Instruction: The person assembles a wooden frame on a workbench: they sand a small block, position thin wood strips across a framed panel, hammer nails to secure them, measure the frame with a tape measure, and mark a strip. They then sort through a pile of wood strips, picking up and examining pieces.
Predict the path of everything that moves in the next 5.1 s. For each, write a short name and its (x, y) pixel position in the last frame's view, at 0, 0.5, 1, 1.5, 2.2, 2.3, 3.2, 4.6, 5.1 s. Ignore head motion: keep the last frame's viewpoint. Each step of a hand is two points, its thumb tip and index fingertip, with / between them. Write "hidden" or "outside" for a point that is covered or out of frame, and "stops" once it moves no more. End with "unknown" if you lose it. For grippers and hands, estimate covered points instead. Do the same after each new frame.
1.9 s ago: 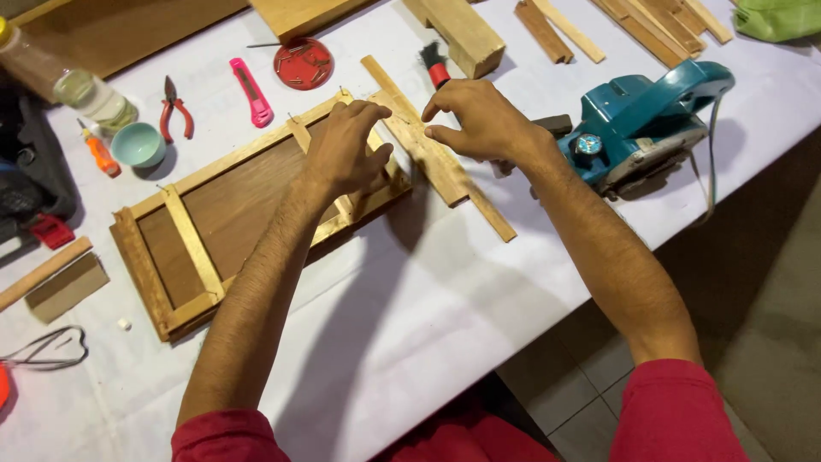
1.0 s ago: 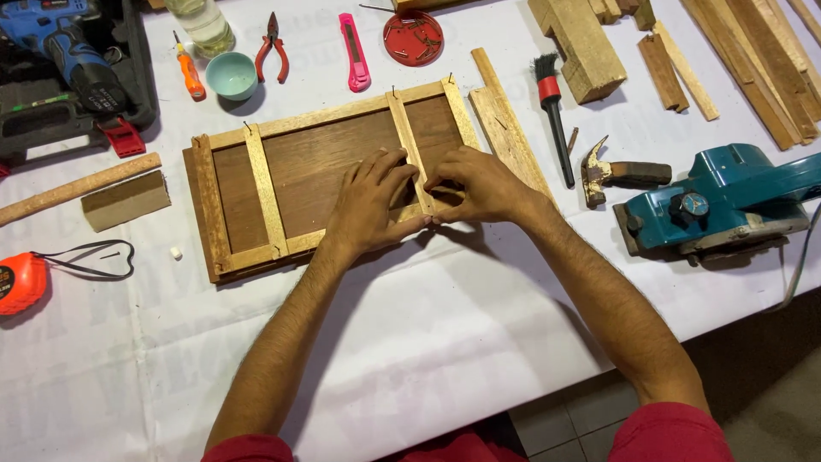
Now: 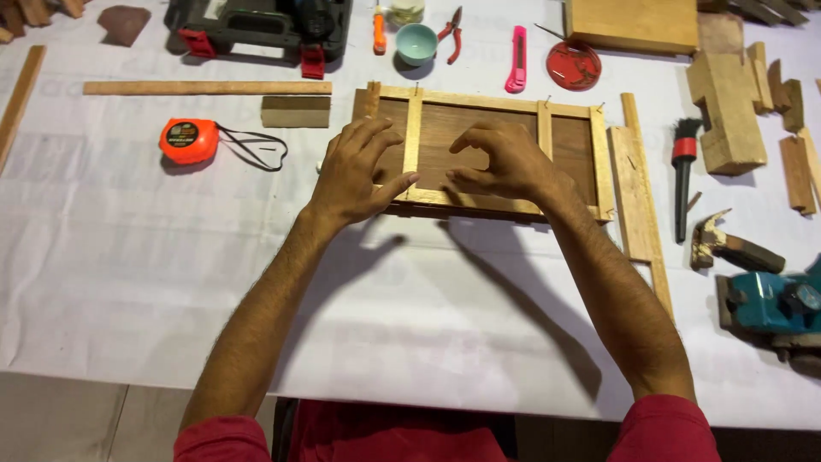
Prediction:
wooden framed panel: (482, 154) (482, 154) (482, 154) (482, 154) (478, 160) (480, 160) (443, 161) stops
claw hammer: (731, 246) (731, 246) (731, 246) (731, 246) (731, 246) (731, 246) (731, 246) (707, 238) (764, 166)
left hand: (415, 180)/(397, 141) (279, 162)/(268, 142) (275, 150)/(270, 146) (305, 133)/(297, 128) (372, 135)/(369, 125) (369, 139)/(366, 132) (398, 128)/(396, 127) (747, 190)/(745, 191) (700, 151)/(698, 149)
right hand: (452, 175)/(457, 153) (315, 154)/(316, 140) (299, 151)/(294, 139) (328, 142)/(331, 134) (661, 142)/(631, 147) (664, 145)/(623, 150) (647, 134)/(604, 145) (755, 237)/(755, 226) (768, 180)/(794, 174)

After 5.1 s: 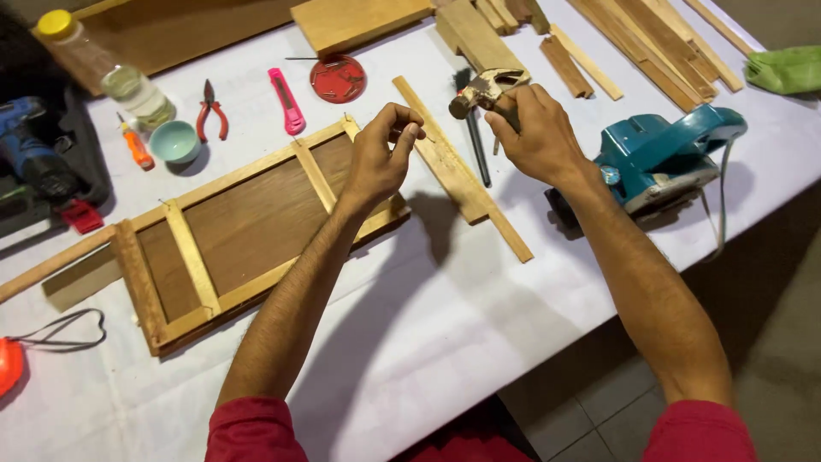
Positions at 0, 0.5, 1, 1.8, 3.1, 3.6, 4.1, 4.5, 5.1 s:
claw hammer: (498, 98) (382, 152) (370, 165) (352, 192) (339, 225) (417, 181) (498, 166) (505, 171) (496, 192)
left hand: (417, 127)/(418, 125) (298, 216)/(296, 205) (318, 237)/(318, 237) (331, 247)/(324, 241) (332, 259)/(320, 236) (338, 206)/(328, 195) (477, 170)/(474, 156) (487, 167)/(484, 154) (450, 163)/(446, 144)
right hand: (486, 120)/(504, 103) (387, 174)/(397, 159) (366, 188)/(377, 159) (360, 214)/(360, 188) (342, 241)/(344, 222) (413, 200)/(424, 178) (494, 187)/(512, 161) (499, 189)/(519, 173) (465, 181)/(486, 158)

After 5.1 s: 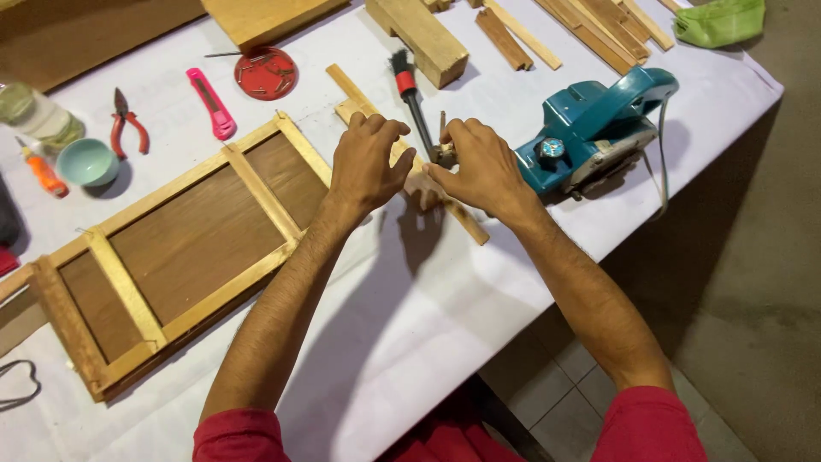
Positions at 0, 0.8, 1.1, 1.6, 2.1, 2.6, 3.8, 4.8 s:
folded sandpaper: (19, 321) (19, 321) (19, 321) (19, 321) (4, 318) outside (248, 220) (242, 184)
left hand: (411, 154)/(403, 133) (176, 298)/(157, 290) (96, 336)/(75, 329) outside outside outside (237, 258)/(234, 233) (215, 207)/(228, 182)
right hand: (428, 170)/(447, 143) (199, 307)/(200, 272) (115, 356)/(119, 322) outside outside outside (270, 232)/(245, 224) (262, 192)/(237, 178)

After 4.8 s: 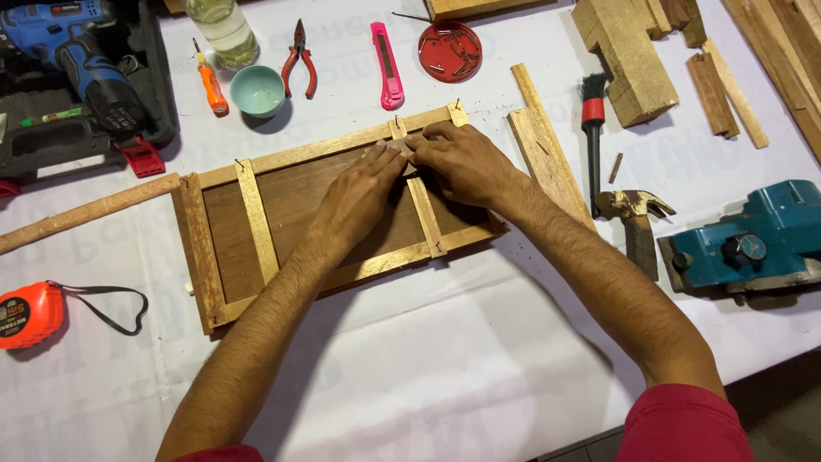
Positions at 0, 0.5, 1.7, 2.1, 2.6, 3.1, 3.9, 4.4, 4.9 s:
folded sandpaper: (404, 157) (416, 212) (398, 173) (404, 215) (398, 158) (399, 146) (411, 183) (395, 133) (416, 187)
left hand: (380, 177)/(401, 154) (407, 249)/(419, 214) (382, 204)/(398, 175) (395, 248)/(408, 215) (381, 191)/(396, 161) (382, 177)/(396, 151) (392, 217)/(411, 188) (382, 166)/(397, 141) (403, 223)/(415, 188)
right hand: (433, 177)/(416, 155) (448, 236)/(432, 214) (433, 198)/(410, 170) (438, 246)/(427, 221) (425, 179)/(409, 154) (424, 169)/(413, 152) (437, 206)/(424, 187) (418, 153)/(408, 137) (452, 209)/(433, 192)

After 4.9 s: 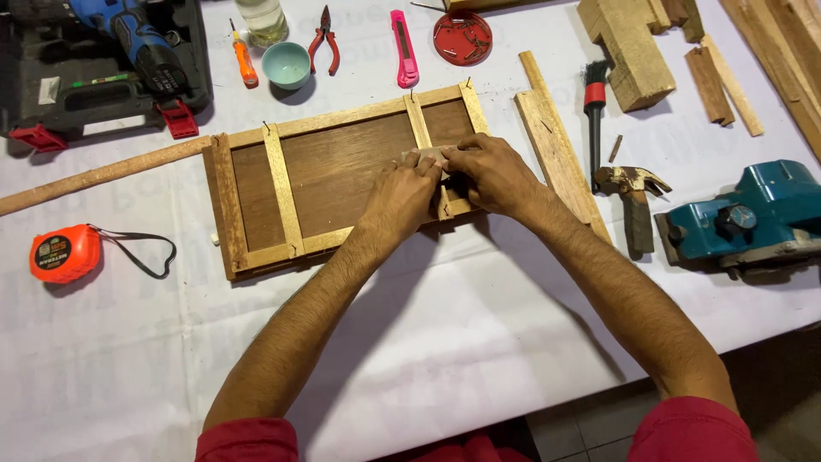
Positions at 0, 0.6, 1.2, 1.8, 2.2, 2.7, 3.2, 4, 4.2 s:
folded sandpaper: (435, 159) (368, 206) (137, 204) (171, 199) (165, 207) stops
orange tape measure: (65, 254) (65, 254) (65, 254) (65, 254) (65, 254) (58, 241) (21, 225) (440, 158) (445, 152)
left hand: (420, 195)/(433, 163) (351, 209)/(345, 193) (118, 209)/(87, 188) (157, 203)/(141, 191) (149, 208)/(131, 196) (91, 256)/(42, 225) (92, 253)/outside (411, 140)/(409, 137) (417, 126)/(428, 144)
right hand: (466, 181)/(449, 165) (400, 219)/(393, 206) (146, 205)/(156, 190) (186, 199)/(198, 183) (186, 198)/(194, 185) (163, 234)/(162, 213) outside/(28, 162) (424, 200)/(425, 122) (435, 183)/(428, 114)

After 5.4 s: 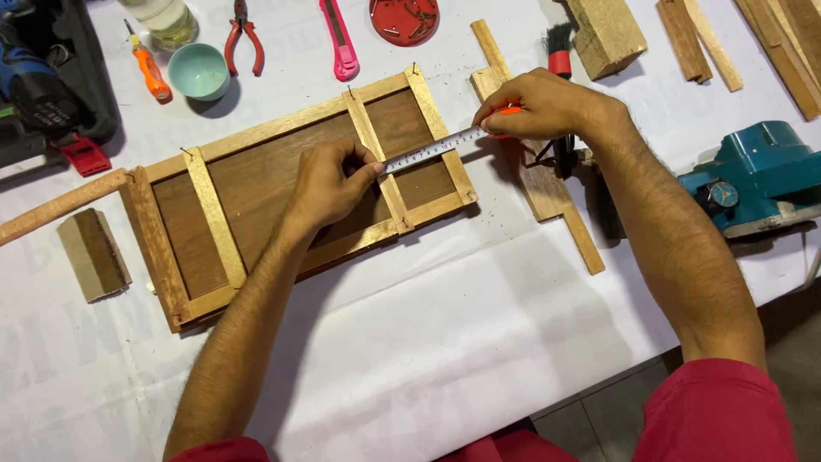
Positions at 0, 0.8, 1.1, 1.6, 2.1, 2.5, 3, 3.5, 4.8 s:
orange tape measure: (508, 118) (516, 127) (514, 161) (295, 379) (68, 417) outside outside outside outside
left hand: (381, 169)/(373, 171) (374, 167)/(365, 174) (345, 201)/(333, 202) (259, 343)/(245, 337) (182, 383)/(106, 327) (18, 355)/outside outside (15, 338)/outside outside
right hand: (489, 128)/(482, 123) (489, 152)/(494, 121) (497, 168)/(496, 111) (294, 371)/(280, 280) (105, 398)/(108, 306) outside outside (43, 311)/(28, 298) outside

